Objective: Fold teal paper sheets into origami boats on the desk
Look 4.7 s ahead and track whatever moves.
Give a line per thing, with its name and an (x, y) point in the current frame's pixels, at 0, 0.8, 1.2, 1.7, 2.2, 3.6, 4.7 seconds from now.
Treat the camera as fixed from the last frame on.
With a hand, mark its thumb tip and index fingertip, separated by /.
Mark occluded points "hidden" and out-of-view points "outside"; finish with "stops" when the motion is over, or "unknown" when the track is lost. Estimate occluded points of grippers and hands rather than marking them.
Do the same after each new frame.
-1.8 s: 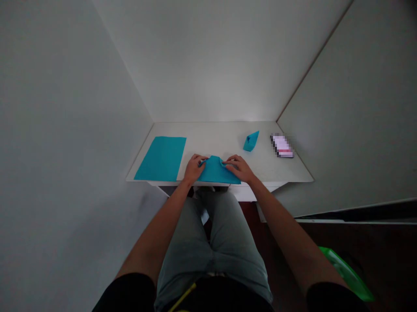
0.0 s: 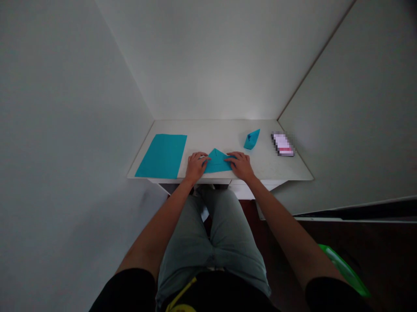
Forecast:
left hand: (207, 161)/(211, 159) (210, 180)/(212, 172) (208, 173)/(208, 172) (208, 160)/(205, 161) (199, 158)/(206, 158) (205, 158)/(201, 151) (205, 162)/(206, 160)
right hand: (230, 162)/(224, 161) (231, 179)/(233, 164) (239, 174)/(238, 173) (236, 158)/(237, 154) (240, 159)/(234, 155) (234, 162)/(235, 156) (236, 160)/(234, 159)

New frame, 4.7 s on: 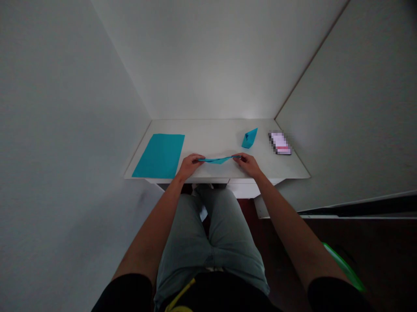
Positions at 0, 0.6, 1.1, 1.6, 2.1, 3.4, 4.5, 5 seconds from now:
teal origami paper: (220, 160) (219, 154) (219, 155) (218, 156) (219, 154) (211, 158) (214, 167) (220, 160)
left hand: (203, 161)/(204, 159) (205, 159)/(203, 158) (205, 159)/(202, 159) (205, 160)/(201, 161) (205, 159)/(201, 162) (208, 164)/(204, 162) (210, 175)/(214, 164) (212, 158)/(213, 155)
right hand: (234, 159)/(232, 158) (233, 158)/(233, 156) (232, 160)/(231, 155) (232, 158)/(232, 156) (231, 160)/(232, 155) (217, 161)/(212, 155) (219, 173)/(216, 163) (227, 159)/(226, 157)

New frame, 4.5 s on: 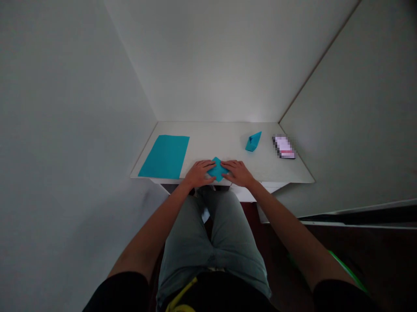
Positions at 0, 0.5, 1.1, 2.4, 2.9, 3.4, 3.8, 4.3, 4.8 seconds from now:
teal origami paper: (218, 169) (224, 162) (222, 156) (222, 162) (222, 160) (222, 165) (222, 156) (222, 160) (219, 159)
left hand: (214, 177)/(217, 166) (216, 160)/(217, 157) (219, 162)/(215, 154) (221, 167)/(221, 156) (218, 161)/(217, 162) (219, 160)/(218, 163) (207, 151)/(204, 158) (218, 162)/(216, 158) (201, 149)/(207, 162)
right hand: (222, 175)/(220, 165) (231, 161)/(230, 159) (230, 160)/(234, 156) (226, 161)/(222, 155) (227, 160)/(227, 160) (226, 161)/(228, 164) (237, 153)/(240, 156) (229, 160)/(236, 158) (233, 156)/(232, 155)

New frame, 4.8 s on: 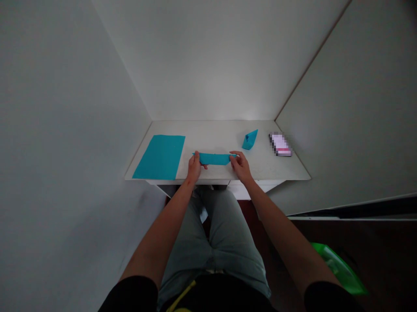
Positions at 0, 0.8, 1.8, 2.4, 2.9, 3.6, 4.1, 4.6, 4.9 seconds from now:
teal origami paper: (215, 159) (234, 138) stops
teal origami paper: (160, 156) hidden (195, 166) (216, 136) (213, 159) (215, 168) (217, 168) (210, 163) (214, 162)
left hand: (197, 149)/(204, 162) (197, 149)/(203, 153) (180, 178)/(190, 176) (194, 145)/(194, 143) (199, 154)/(198, 152) (195, 155)/(196, 154) (196, 155)/(198, 155) (197, 156)/(190, 147) (201, 160)/(195, 149)
right hand: (230, 155)/(229, 154) (236, 153)/(236, 147) (214, 181)/(214, 156) (228, 144)/(225, 137) (226, 158)/(224, 154) (233, 154)/(232, 155) (236, 154)/(231, 155) (224, 160)/(228, 149) (227, 157)/(229, 151)

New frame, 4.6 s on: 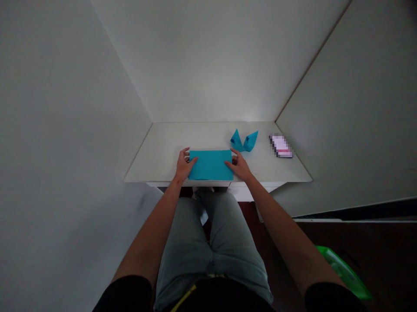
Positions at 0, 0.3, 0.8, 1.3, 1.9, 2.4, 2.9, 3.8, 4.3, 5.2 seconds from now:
teal origami paper: (210, 165) (214, 164) (211, 165) (193, 140) (211, 170) (209, 169) (212, 171) (212, 166) stops
left hand: (197, 158)/(190, 149) (201, 162)/(195, 151) (198, 158)/(197, 157) (200, 150)/(201, 146) (209, 161)/(205, 154) (200, 168)/(191, 158) (205, 171)/(208, 164) (207, 174)/(208, 170) (206, 171)/(207, 166) (203, 171)/(208, 167)
right hand: (224, 162)/(228, 150) (227, 159)/(229, 153) (224, 163)/(224, 155) (226, 157)/(227, 153) (218, 166)/(222, 156) (217, 166)/(223, 155) (217, 167)/(221, 158) (218, 179)/(215, 163) (224, 168)/(219, 167) (225, 179)/(223, 167)

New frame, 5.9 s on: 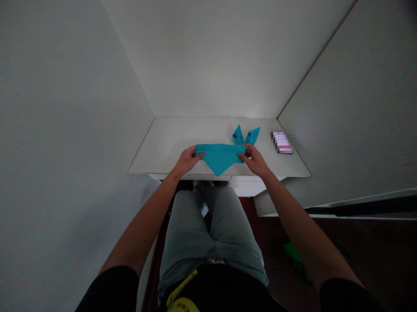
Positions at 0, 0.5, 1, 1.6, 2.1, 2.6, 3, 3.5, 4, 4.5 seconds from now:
teal origami paper: (219, 157) (218, 167) (220, 172) (220, 172) (220, 177) (221, 166) (218, 151) (215, 152) (216, 152) (217, 156)
left hand: (204, 154)/(205, 151) (206, 167)/(208, 161) (202, 171)/(206, 168) (205, 170)/(202, 162) (205, 170)/(206, 169) (205, 169)/(204, 171) (204, 157)/(202, 153) (203, 160)/(202, 155) (204, 160)/(202, 156) (204, 157)/(201, 158)
right hand: (238, 154)/(238, 147) (232, 164)/(227, 161) (238, 174)/(230, 168) (234, 169)/(233, 164) (235, 172)/(234, 171) (236, 169)/(235, 168) (234, 157)/(233, 156) (227, 158)/(229, 154) (231, 157)/(230, 154) (232, 154)/(232, 154)

